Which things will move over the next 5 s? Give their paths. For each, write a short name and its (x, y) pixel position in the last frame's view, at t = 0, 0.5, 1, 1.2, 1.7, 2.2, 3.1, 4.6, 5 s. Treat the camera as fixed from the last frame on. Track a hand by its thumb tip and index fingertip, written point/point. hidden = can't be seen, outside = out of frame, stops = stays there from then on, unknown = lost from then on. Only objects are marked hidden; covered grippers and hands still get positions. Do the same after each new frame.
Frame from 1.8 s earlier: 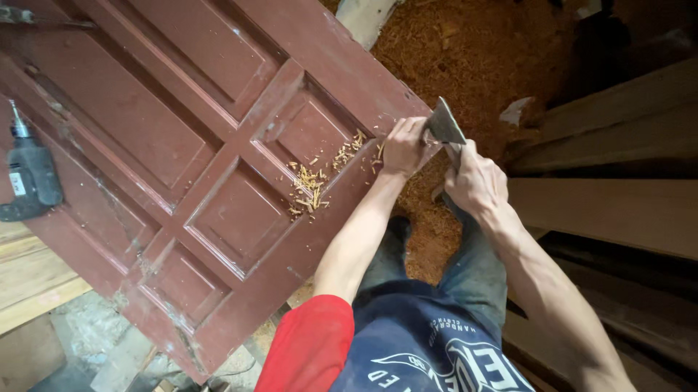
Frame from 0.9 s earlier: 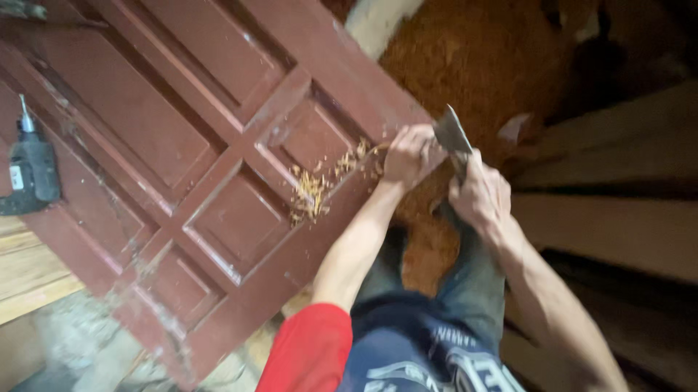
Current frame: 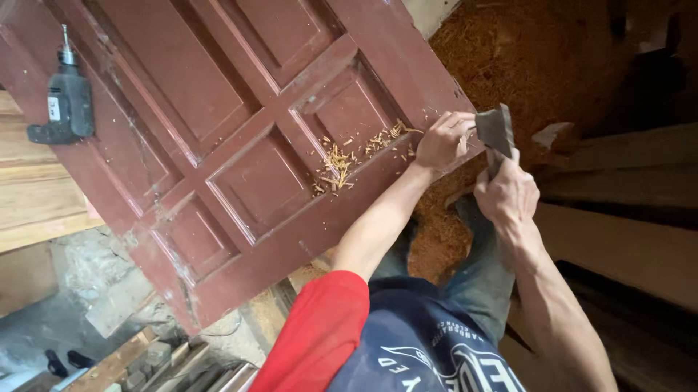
hatchet with wooden handle: (497, 154) (503, 152) (494, 154) (495, 157) (498, 154) (494, 152) (498, 152) (477, 169) (474, 165)
left hand: (466, 134)/(474, 127) (477, 133)/(477, 126) (469, 133)/(474, 129) (471, 127)/(476, 121) (472, 128)/(474, 122) (472, 123)/(476, 119) (473, 126)/(475, 123) (405, 132)/(402, 131) (411, 135)/(408, 134)
right hand: (484, 173)/(498, 156) (489, 171)/(503, 147) (485, 177)/(499, 163) (487, 169)/(503, 150) (491, 171)/(506, 154) (492, 165)/(503, 155) (485, 175)/(502, 149) (459, 179)/(475, 165) (459, 182)/(476, 174)

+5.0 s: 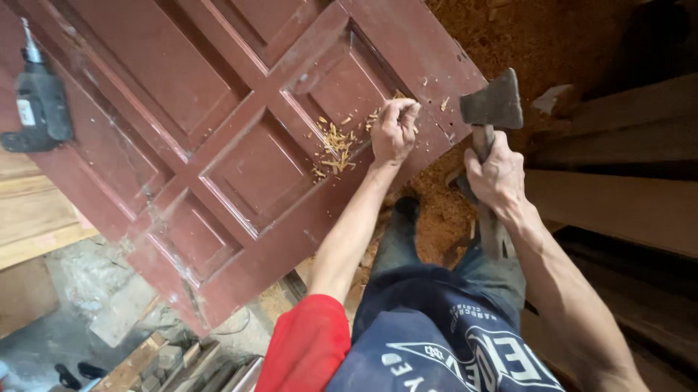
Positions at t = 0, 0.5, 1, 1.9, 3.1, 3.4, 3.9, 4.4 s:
hatchet with wooden handle: (484, 133) (470, 144) (458, 120) (483, 132) (487, 128) (475, 123) (458, 125) (464, 129)
long thin metal nail: hidden (436, 120) (434, 115) (430, 106) stops
left hand: (417, 107)/(412, 105) (433, 99)/(426, 97) (433, 108)/(431, 103) (429, 105)/(428, 101) (429, 104)/(426, 102) (428, 105)/(429, 101) (427, 103)/(428, 100) (428, 107)/(425, 106)
right hand: (470, 152)/(487, 142) (458, 163)/(474, 151) (446, 154)/(466, 135) (456, 131)/(467, 137) (464, 134)/(475, 121) (450, 133)/(465, 122) (450, 145)/(467, 131) (449, 146)/(469, 136)

